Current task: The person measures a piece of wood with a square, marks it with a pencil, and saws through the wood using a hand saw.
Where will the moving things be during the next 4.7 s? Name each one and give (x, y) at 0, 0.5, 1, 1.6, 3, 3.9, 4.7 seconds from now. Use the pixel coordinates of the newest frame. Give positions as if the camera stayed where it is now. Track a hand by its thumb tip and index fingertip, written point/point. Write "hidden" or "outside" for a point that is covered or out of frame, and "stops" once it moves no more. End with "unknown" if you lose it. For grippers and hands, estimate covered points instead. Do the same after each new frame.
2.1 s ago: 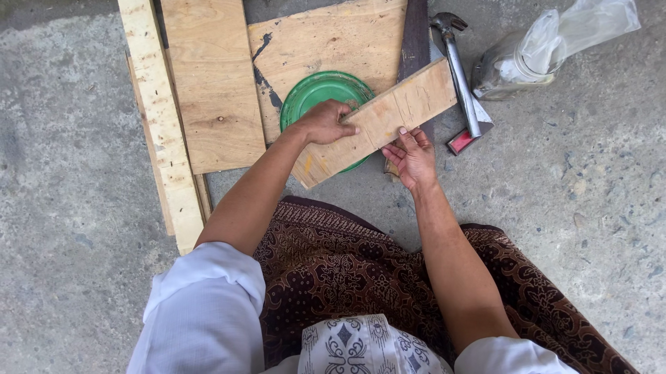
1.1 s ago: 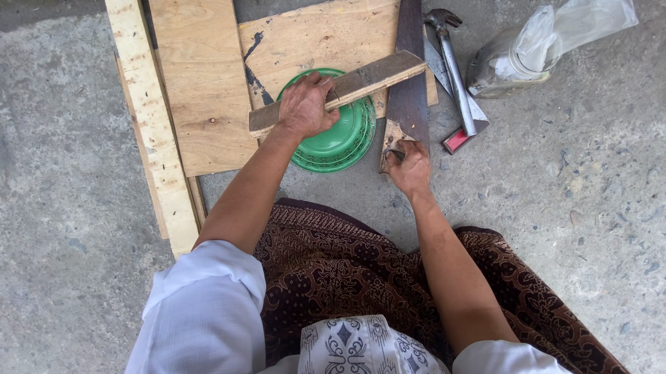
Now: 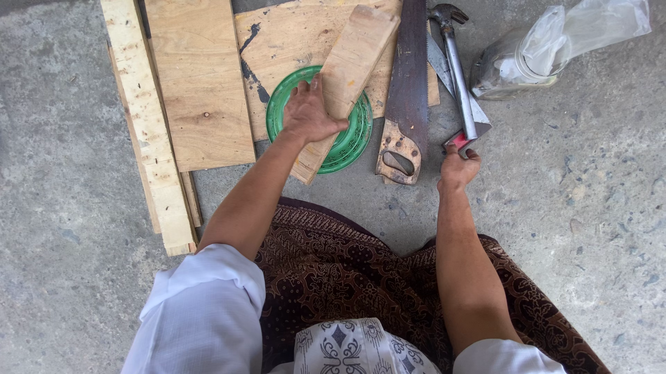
short plywood strip: (341, 91) (327, 84) (312, 73) (343, 97) (339, 100) (339, 102) (357, 99)
try square with red handle: (460, 98) (444, 101) (454, 94) (333, 98) (318, 102) (318, 105) (337, 100)
left hand: (351, 127)/(315, 68) (331, 125)/(305, 66) (330, 110)/(285, 67) (337, 132)/(311, 91) (359, 153)/(327, 100) (357, 158)/(325, 100) (378, 152)/(344, 103)
right hand: (449, 146)/(466, 150) (452, 136)/(447, 136) (408, 139)/(406, 140) (339, 162)/(338, 166) (346, 157)/(343, 175) (343, 158)/(350, 177) (383, 80)/(406, 54)

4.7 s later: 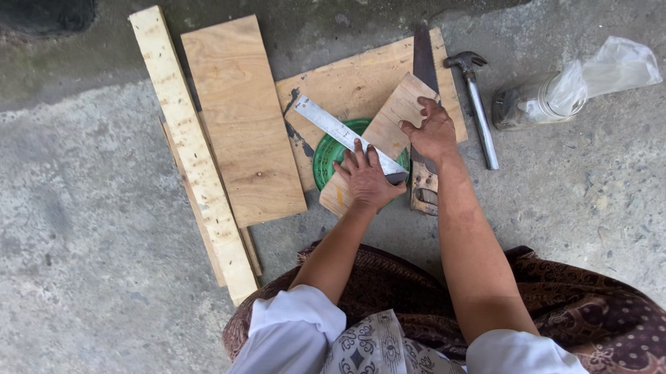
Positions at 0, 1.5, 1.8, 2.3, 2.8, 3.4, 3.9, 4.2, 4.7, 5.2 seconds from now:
short plywood strip: (380, 143) (378, 130) stops
try square with red handle: (364, 149) (373, 128) (372, 136) (374, 152) (379, 148) (376, 134) (364, 131) (356, 129) (353, 126) (366, 131)
yellow pencil: hidden outside outside (505, 21) (512, 23) (444, 46) (419, 80) (383, 96) (390, 106) (421, 121)
left hand: (404, 189)/(367, 147) (416, 151)/(384, 121) (414, 160)/(381, 132) (413, 174)/(381, 146) (418, 172)/(384, 142) (418, 161)/(375, 132) (409, 161)/(363, 135) stops
right hand: (403, 125)/(421, 100) (465, 31)/(486, 11) (475, 16)/(507, 1) (472, 48)/(493, 15) (485, 25)/(484, 24) (433, 28)/(452, 1) (389, 90)/(381, 92) (367, 106)/(363, 100) (370, 113)/(365, 109) (402, 129)/(396, 125)

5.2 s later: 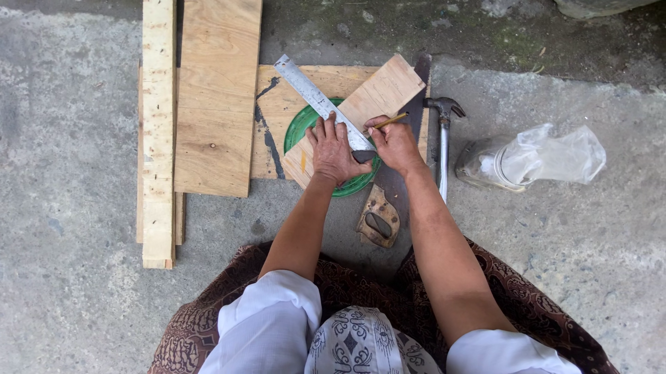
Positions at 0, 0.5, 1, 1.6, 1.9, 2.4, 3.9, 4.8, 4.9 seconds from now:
short plywood strip: (354, 125) (354, 125) (354, 125) (354, 125) (354, 125) (354, 125) (347, 119) (336, 109) (329, 118)
try square with red handle: (339, 122) (341, 124) (340, 124) (326, 123) (329, 122) (326, 117) (238, 135) stops
yellow pencil: (386, 123) (449, 141) (450, 170) hidden hidden hidden hidden hidden hidden
hand saw with wooden handle: (398, 171) (398, 171) (398, 171) (406, 158) (404, 149) (412, 99) (419, 121) (440, 92) (423, 101)
left hand: (370, 166)/(337, 125) (364, 163)/(336, 121) (364, 165)/(338, 120) (357, 162)/(328, 117) (358, 153)/(326, 116) (355, 159)/(344, 136) (346, 157)/(312, 109) (350, 139)/(304, 109) (346, 143)/(301, 115)
right hand: (371, 129)/(367, 124) (439, 158)/(443, 159) (440, 178)/(450, 179) (352, 226)/(372, 210) (359, 218)/(359, 200) (378, 142)/(386, 131) (393, 185)/(403, 174) (420, 139)/(425, 148) (403, 152)/(417, 157)

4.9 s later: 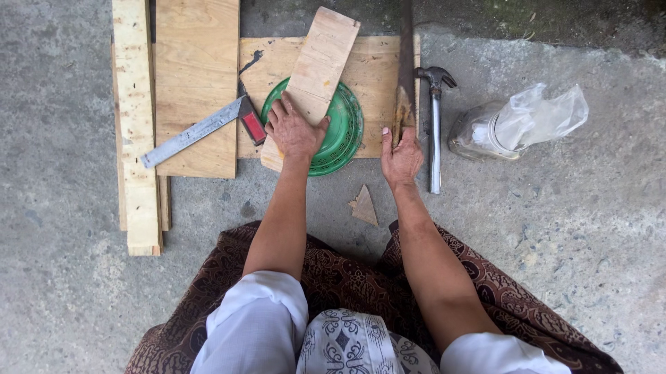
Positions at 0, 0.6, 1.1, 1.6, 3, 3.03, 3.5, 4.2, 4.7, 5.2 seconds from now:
short plywood strip: (310, 91) (346, 91) (342, 85) (339, 84) (332, 80) (331, 80) (320, 76) (324, 88) stops
try square with red handle: (212, 123) (212, 123) (212, 123) (212, 123) (212, 123) (212, 123) (212, 123) (221, 110) (212, 113) (182, 53)
hand saw with wooden handle: (406, 73) (382, 53) (361, 58) (370, 43) (417, 70) (417, 72) (378, 86) (382, 93) stops
left hand: (328, 119)/(280, 88) (340, 97)/(326, 76) (330, 83)/(325, 72) (342, 112)/(321, 70) (336, 121)/(305, 75) (335, 121)/(303, 77) (327, 120)/(293, 79) (255, 121)/(247, 128) (260, 129)/(249, 133) (246, 110)/(246, 98)
right hand: (385, 128)/(400, 133) (407, 110)/(405, 128) (387, 122)/(387, 138) (396, 103)/(395, 118) (382, 145)/(399, 135) (382, 146)/(398, 136) (367, 146)/(377, 146) (334, 160)/(338, 165) (428, 165)/(445, 160) (427, 168)/(432, 171)

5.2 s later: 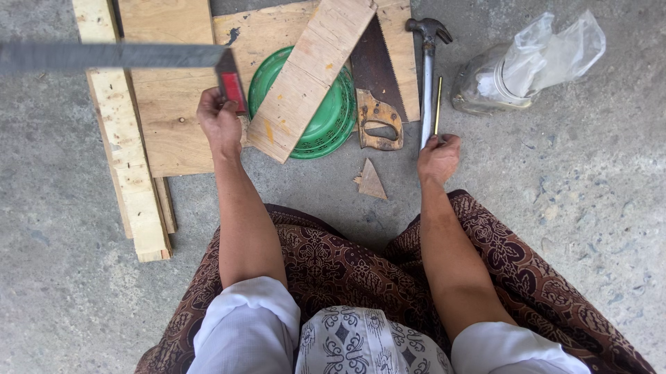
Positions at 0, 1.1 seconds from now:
short plywood strip: (311, 76) (319, 61)
try square with red handle: (151, 56) (294, 65)
left hand: (233, 106)/(231, 93) (334, 121)/(295, 77)
right hand: (434, 138)/(439, 141) (333, 104)/(340, 106)

